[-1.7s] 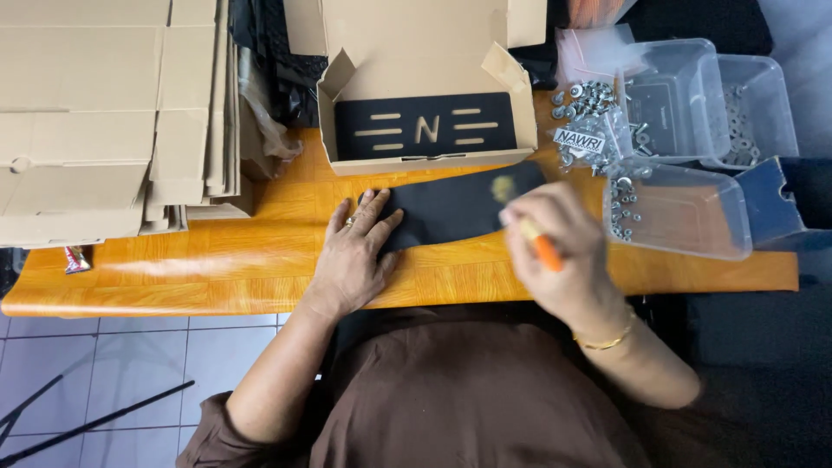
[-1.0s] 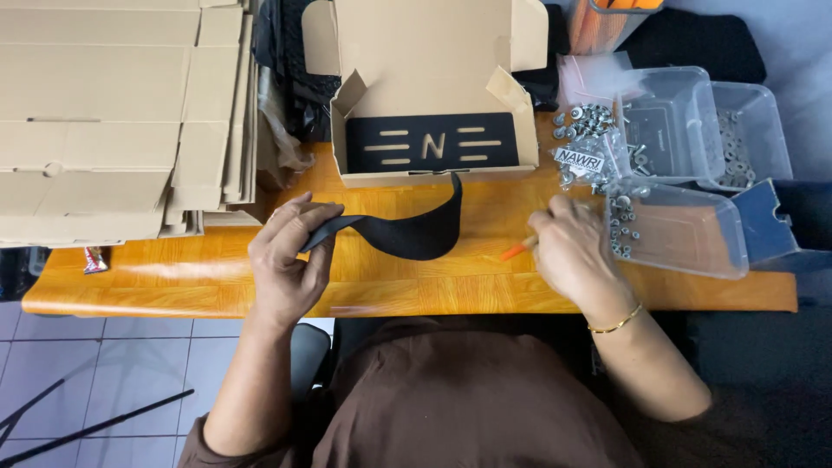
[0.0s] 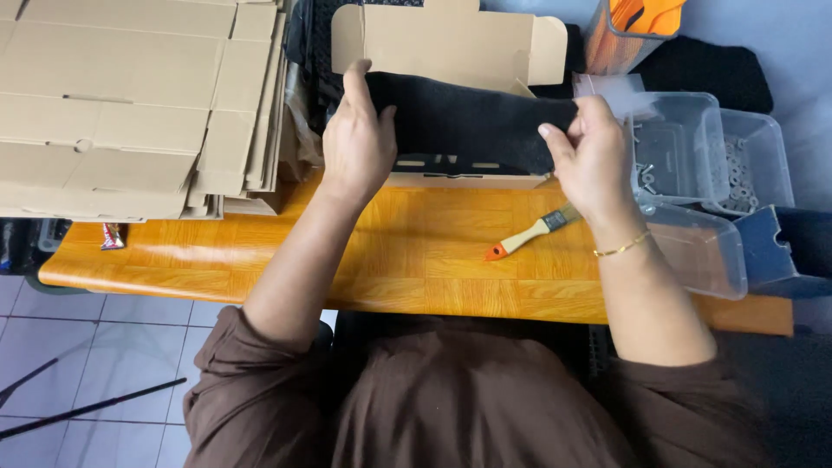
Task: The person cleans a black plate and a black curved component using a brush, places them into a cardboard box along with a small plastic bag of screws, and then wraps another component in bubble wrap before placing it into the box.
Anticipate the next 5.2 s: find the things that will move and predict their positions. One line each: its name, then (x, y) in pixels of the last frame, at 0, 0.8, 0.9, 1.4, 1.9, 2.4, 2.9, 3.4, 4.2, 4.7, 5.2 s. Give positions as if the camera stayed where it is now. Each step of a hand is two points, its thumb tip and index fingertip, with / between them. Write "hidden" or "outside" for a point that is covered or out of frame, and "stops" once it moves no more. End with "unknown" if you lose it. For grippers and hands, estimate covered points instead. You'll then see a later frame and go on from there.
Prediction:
black flexible sheet: (468, 124) (457, 150) (459, 148) (457, 152) (456, 151) (458, 141) (460, 145) (452, 145) (442, 148) (445, 149) (466, 134)
left hand: (385, 111)/(365, 67) (396, 135)/(393, 132) (392, 128)/(390, 126) (397, 129)/(401, 126) (426, 155)/(396, 134) (498, 156)/(474, 143) (454, 195)/(461, 149) (450, 194)/(463, 152) (414, 197)/(402, 139) (416, 197)/(390, 156) (485, 69)/(483, 82)
right hand: (546, 128)/(568, 113) (519, 138)/(518, 114) (510, 142)/(516, 114) (510, 147)/(509, 144) (493, 163)/(509, 157) (503, 151)/(510, 151) (496, 158)/(509, 150) (464, 150)/(467, 145) (471, 161)/(480, 157) (474, 158)/(479, 147) (570, 135)/(574, 118)

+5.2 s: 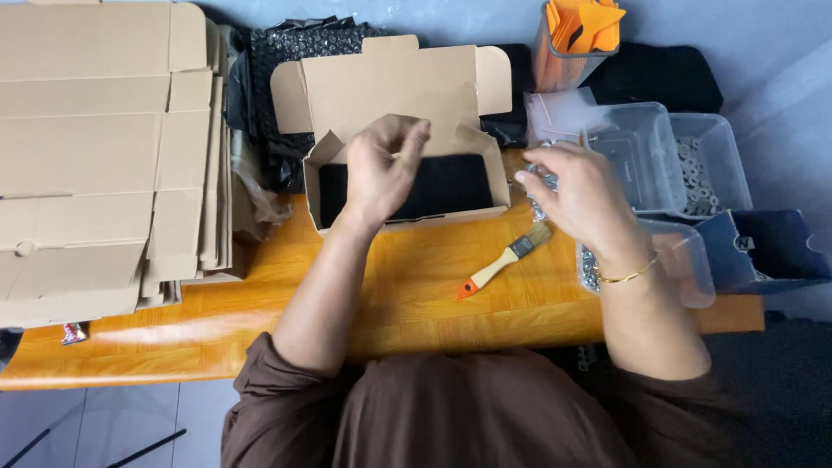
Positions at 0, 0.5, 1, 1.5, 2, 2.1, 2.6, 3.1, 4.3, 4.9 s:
small NAWRI bag of screws: (541, 198) (541, 198) (541, 198) (541, 198) (542, 190) (542, 188) (553, 188) (546, 162) (457, 156) (458, 169)
left hand: (425, 124)/(425, 134) (422, 141)/(407, 131) (415, 148)/(391, 120) (419, 149)/(402, 124) (424, 153)/(415, 131) (424, 152)/(415, 131) (425, 154)/(419, 135) (425, 152)/(421, 136) (440, 155)/(440, 163) (450, 168)/(446, 172)
right hand: (521, 173)/(522, 156) (721, 97)/(732, 134) (613, 146)/(619, 130) (541, 164)/(544, 153) (543, 196)/(546, 187) (542, 192)/(544, 185) (552, 173)/(554, 165) (552, 184)/(556, 171) (493, 166)/(496, 164) (495, 164)/(500, 173)

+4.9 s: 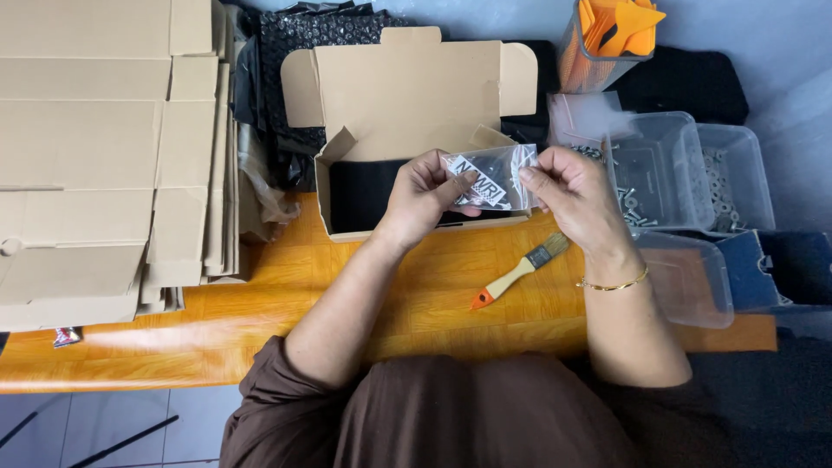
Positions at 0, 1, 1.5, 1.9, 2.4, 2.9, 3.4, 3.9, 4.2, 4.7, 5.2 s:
small NAWRI bag of screws: (489, 179) (427, 175) (426, 179) (431, 180) stops
left hand: (476, 174)/(471, 178) (406, 182)/(391, 146) (393, 179)/(386, 151) (409, 187)/(409, 161) (407, 183)/(403, 173) (425, 157)/(408, 122) (429, 221)/(402, 143) (485, 252)/(474, 211) (481, 260)/(471, 224) (490, 208)/(462, 168) (476, 196)/(464, 123)
right hand: (523, 173)/(527, 182) (455, 180)/(457, 142) (449, 182)/(444, 164) (450, 182)/(448, 159) (444, 184)/(437, 161) (517, 128)/(511, 100) (512, 162)/(511, 166) (503, 165)/(515, 183) (506, 118)/(539, 120) (501, 113)/(506, 107) (512, 162)/(521, 144)

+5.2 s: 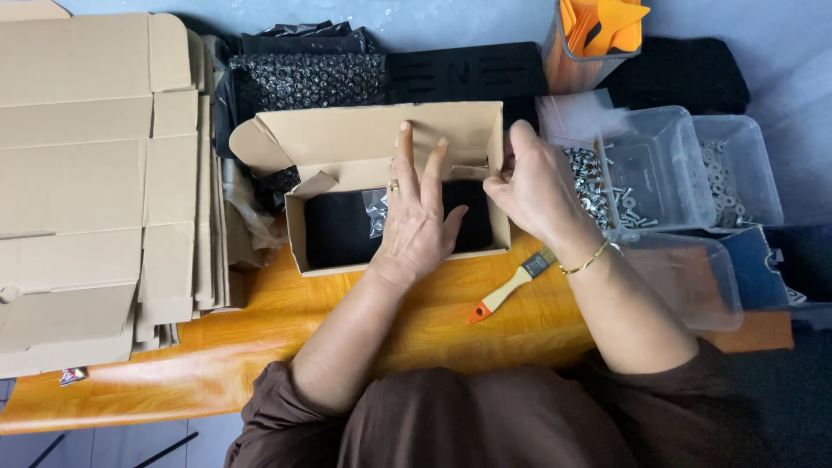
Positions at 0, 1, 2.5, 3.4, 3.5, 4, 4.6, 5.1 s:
open cardboard box: (389, 174) (395, 194) stops
stack of black plates with N cutout: (460, 74) (460, 74) (427, 62) (427, 64) (426, 64) stops
left hand: (463, 211)/(443, 141) (425, 187)/(406, 164) stops
right hand: (498, 175)/(505, 156) (474, 154)/(474, 113) (493, 96)/(496, 58) (478, 115)/(479, 100) (480, 113)/(483, 96) stops

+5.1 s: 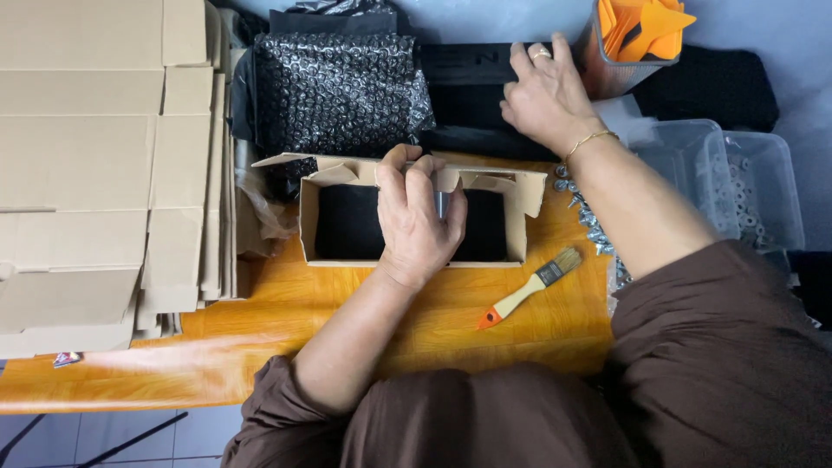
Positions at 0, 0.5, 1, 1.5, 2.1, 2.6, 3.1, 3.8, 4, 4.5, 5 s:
open cardboard box: (412, 191) (413, 191) (414, 192) (414, 191) (415, 190) (415, 191) (416, 191) (418, 189) (416, 189) (420, 193) (424, 177)
left hand: (453, 187)/(435, 160) (454, 185)/(435, 161) (452, 187)/(436, 162) (453, 186)/(436, 160) (454, 187)/(436, 163) (455, 188)/(436, 164) (454, 188)/(437, 163) (455, 185)/(437, 161) (453, 185)/(437, 160) (458, 181)/(441, 163) (455, 177)/(427, 126)
right hand: (501, 106)/(513, 94) (503, 108)/(514, 93) (497, 109)/(511, 97) (497, 108)/(512, 96) (492, 124)/(512, 98) (497, 114)/(510, 100) (502, 113)/(520, 97) (496, 120)/(520, 77) (494, 122)/(523, 78) (496, 164)/(506, 124) (543, 117)/(543, 105)

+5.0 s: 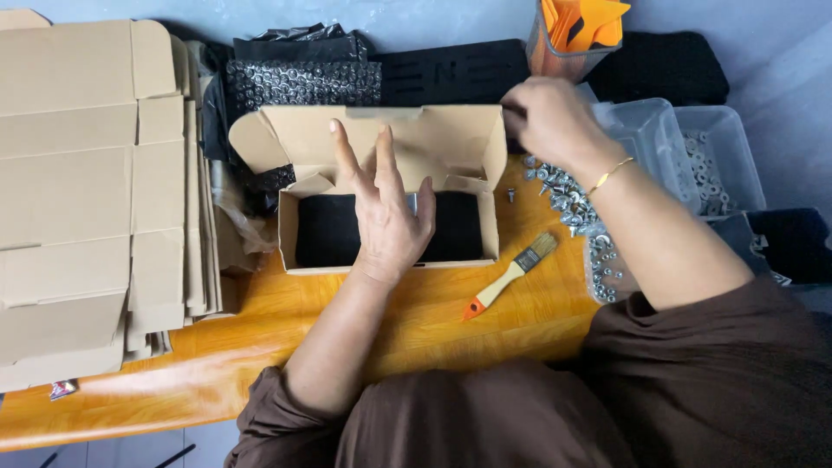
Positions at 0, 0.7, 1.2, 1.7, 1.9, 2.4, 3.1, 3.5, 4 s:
orange plastic scraper: hidden hidden (597, 15) (578, 51) (568, 70) (418, 215) (428, 224) (438, 221) (436, 228)
left hand: (419, 178)/(383, 132) (436, 202)/(414, 158) (453, 288)/(442, 240) (462, 246)/(446, 218) (387, 185)/(383, 186) (380, 193)/(370, 183) (411, 231)/(393, 223) (444, 260)/(428, 243) (445, 248)/(429, 229)
right hand: (500, 114)/(500, 104) (591, 23)/(609, 2) (590, 29)/(589, 23) outside (606, 78)/(620, 51) (446, 216)/(440, 186) (437, 228)/(444, 204) (516, 270)/(511, 265) (503, 268)/(509, 253)

